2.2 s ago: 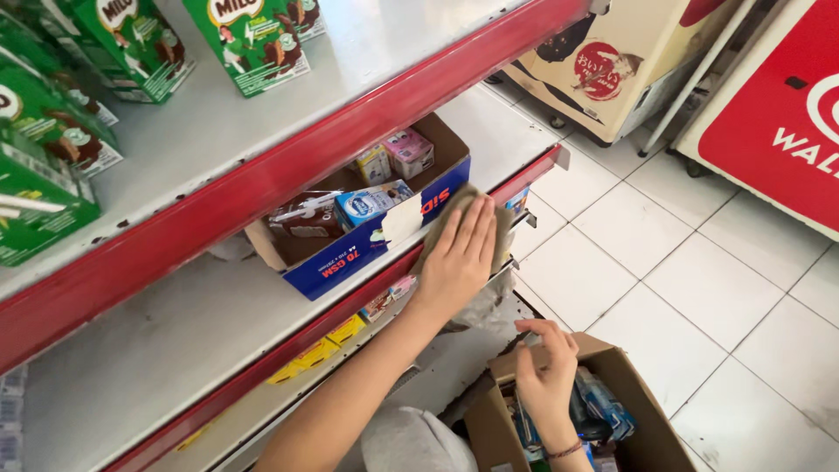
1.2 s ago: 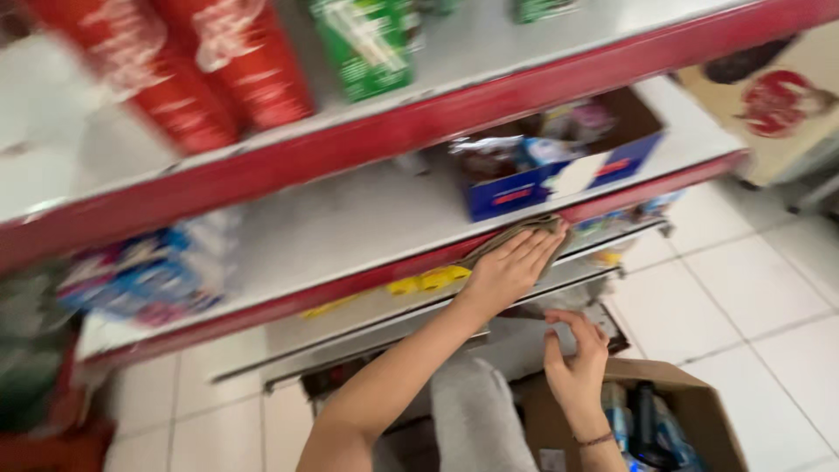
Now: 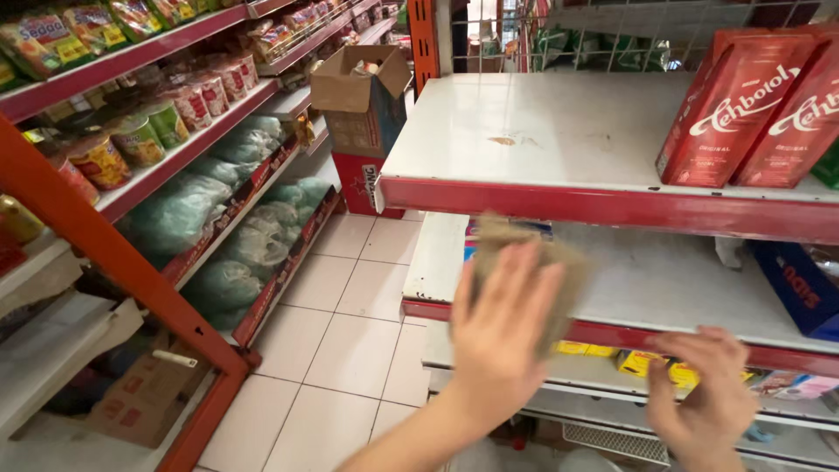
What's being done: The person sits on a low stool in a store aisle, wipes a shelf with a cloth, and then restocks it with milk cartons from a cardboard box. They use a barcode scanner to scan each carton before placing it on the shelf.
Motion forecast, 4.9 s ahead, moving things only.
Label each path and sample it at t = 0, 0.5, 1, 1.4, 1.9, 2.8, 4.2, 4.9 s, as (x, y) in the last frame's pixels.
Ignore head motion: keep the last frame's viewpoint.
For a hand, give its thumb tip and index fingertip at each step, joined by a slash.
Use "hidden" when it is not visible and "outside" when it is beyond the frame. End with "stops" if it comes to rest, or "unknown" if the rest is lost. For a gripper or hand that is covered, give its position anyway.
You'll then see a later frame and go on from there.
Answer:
olive-brown cloth: (527, 278) (544, 194) (442, 203) (685, 203) outside outside (477, 226) (487, 212)
left hand: (541, 330)/(545, 268) (559, 238)/(600, 210) (464, 241)/(496, 206) (715, 256)/(765, 217) outside outside (494, 262)/(518, 223) (497, 257)/(491, 191)
right hand: (662, 356)/(669, 345) (624, 256)/(652, 199) (598, 246)/(620, 192) (715, 278)/(769, 223) outside outside (602, 245)/(610, 219) (593, 215)/(599, 196)

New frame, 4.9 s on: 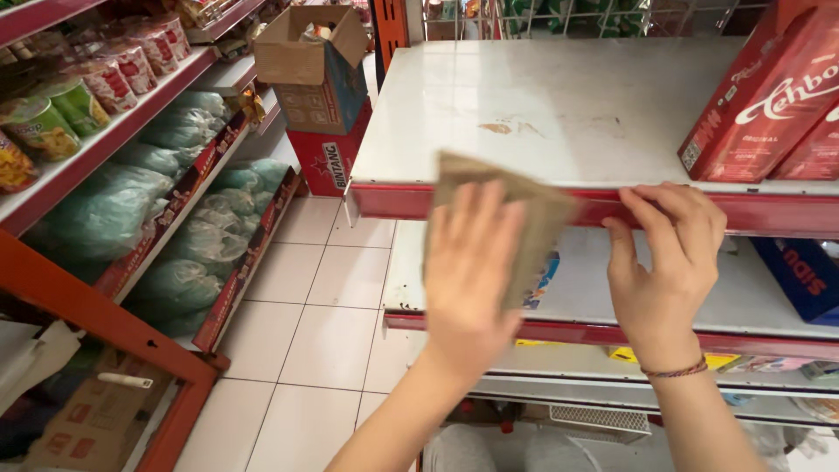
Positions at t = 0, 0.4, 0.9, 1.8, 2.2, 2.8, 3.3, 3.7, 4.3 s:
olive-brown cloth: (501, 229) (558, 247) (436, 228) (536, 245) (811, 248) outside outside outside outside
left hand: (510, 282)/(511, 206) (590, 278)/(617, 233) (462, 262)/(472, 214) (566, 276)/(582, 227) outside outside outside outside outside
right hand: (617, 223)/(630, 203) (619, 274)/(628, 257) (615, 278)/(615, 247) (663, 270)/(676, 231) outside outside outside outside outside

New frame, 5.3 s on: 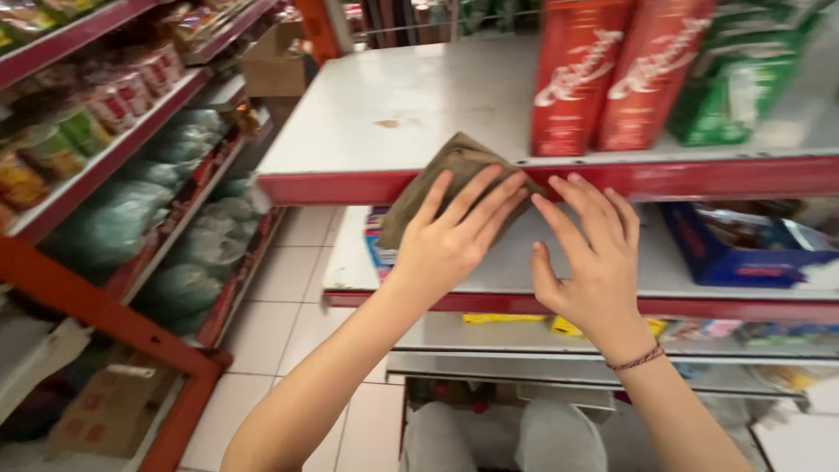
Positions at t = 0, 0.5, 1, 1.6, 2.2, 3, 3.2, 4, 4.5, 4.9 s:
olive-brown cloth: (452, 190) (316, 219) (463, 197) (345, 201) (345, 194) outside outside outside outside outside
left hand: (489, 228)/(515, 187) (316, 251)/(329, 203) (462, 203)/(469, 155) (325, 201)/(325, 171) (341, 220)/(351, 183) outside/(657, 449) outside outside outside outside
right hand: (541, 246)/(538, 200) (462, 233)/(460, 172) (484, 211)/(486, 164) (464, 222)/(465, 183) (461, 219)/(456, 179) outside outside outside outside outside

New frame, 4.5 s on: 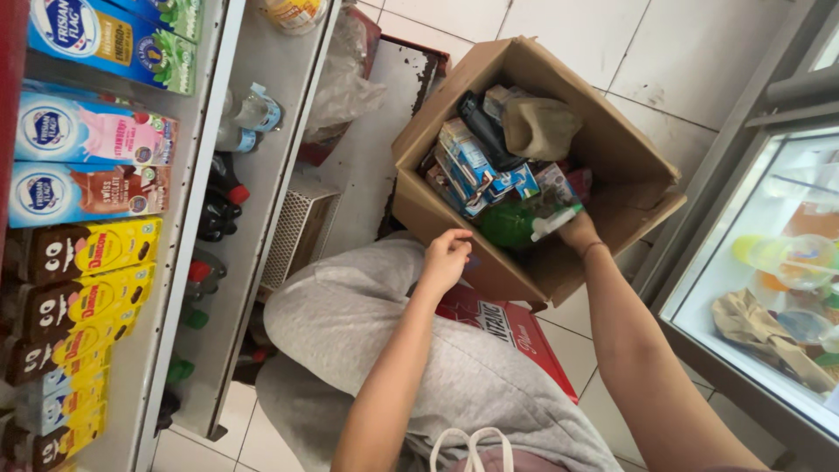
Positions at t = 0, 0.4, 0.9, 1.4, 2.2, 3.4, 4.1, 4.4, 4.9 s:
green checkered cloth: (556, 190) (553, 201) (554, 230) outside outside hidden hidden hidden hidden
left hand: (469, 244)/(470, 235) (472, 250)/(472, 240) (457, 281)/(455, 260) outside outside unknown
right hand: (541, 214)/(545, 204) (549, 212)/(559, 212) (597, 233)/(581, 222) (372, 466)/(317, 438) outside outside unknown

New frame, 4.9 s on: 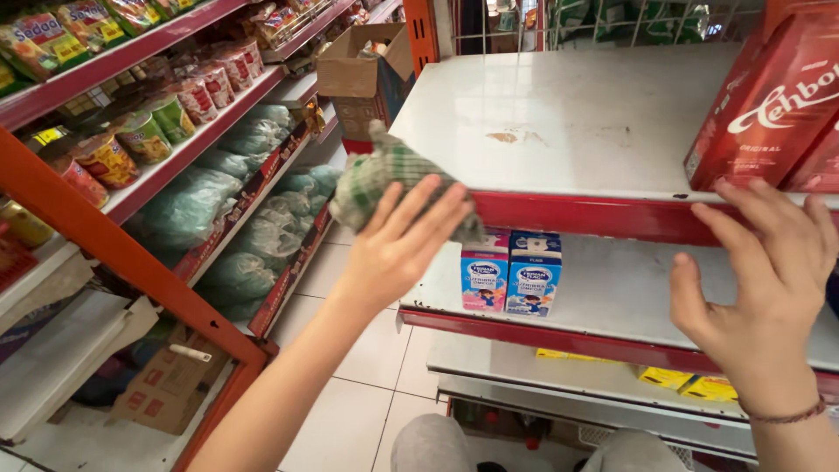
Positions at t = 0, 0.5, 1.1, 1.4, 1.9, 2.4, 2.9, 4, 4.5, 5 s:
green checkered cloth: (397, 187) (653, 189) (398, 185) (430, 184) (481, 210) (553, 205) (431, 210) outside outside outside
left hand: (436, 235)/(467, 203) (696, 252)/(724, 210) (427, 231)/(457, 194) (463, 210)/(451, 168) (527, 259)/(543, 222) (623, 258)/(634, 220) (489, 250)/(503, 212) outside outside outside
right hand: (689, 252)/(704, 222) (732, 250)/(744, 223) (662, 233)/(669, 193) (662, 231)/(668, 226) (665, 246)/(674, 267) (675, 255)/(678, 265) (669, 260)/(665, 258) outside outside outside

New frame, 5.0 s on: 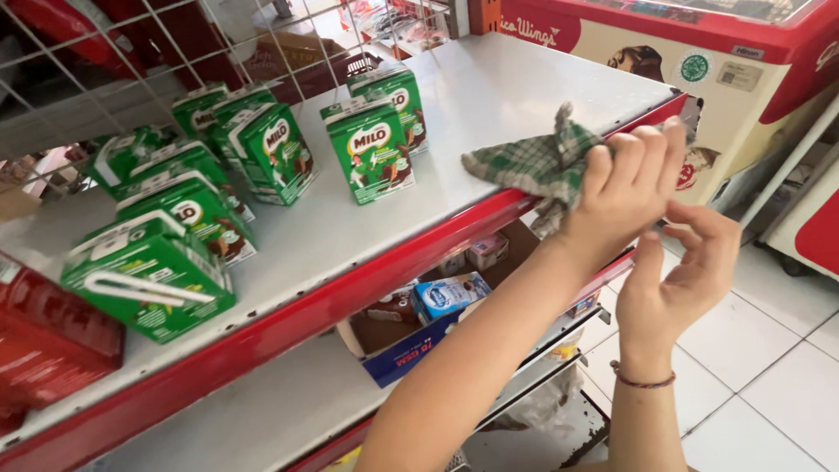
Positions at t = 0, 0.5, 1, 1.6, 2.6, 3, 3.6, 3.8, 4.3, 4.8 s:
green checkered cloth: (557, 164) (617, 139) (674, 133) (645, 139) (192, 338) outside outside outside outside outside
left hand: (652, 145)/(658, 113) (723, 117)/(735, 96) (645, 162)/(692, 100) (672, 179)/(675, 152) (220, 377)/(212, 335) outside outside outside outside outside
right hand: (652, 231)/(672, 213) (689, 239)/(697, 229) (737, 254)/(743, 244) (710, 267)/(723, 253) (259, 382)/(236, 368) outside outside outside outside outside

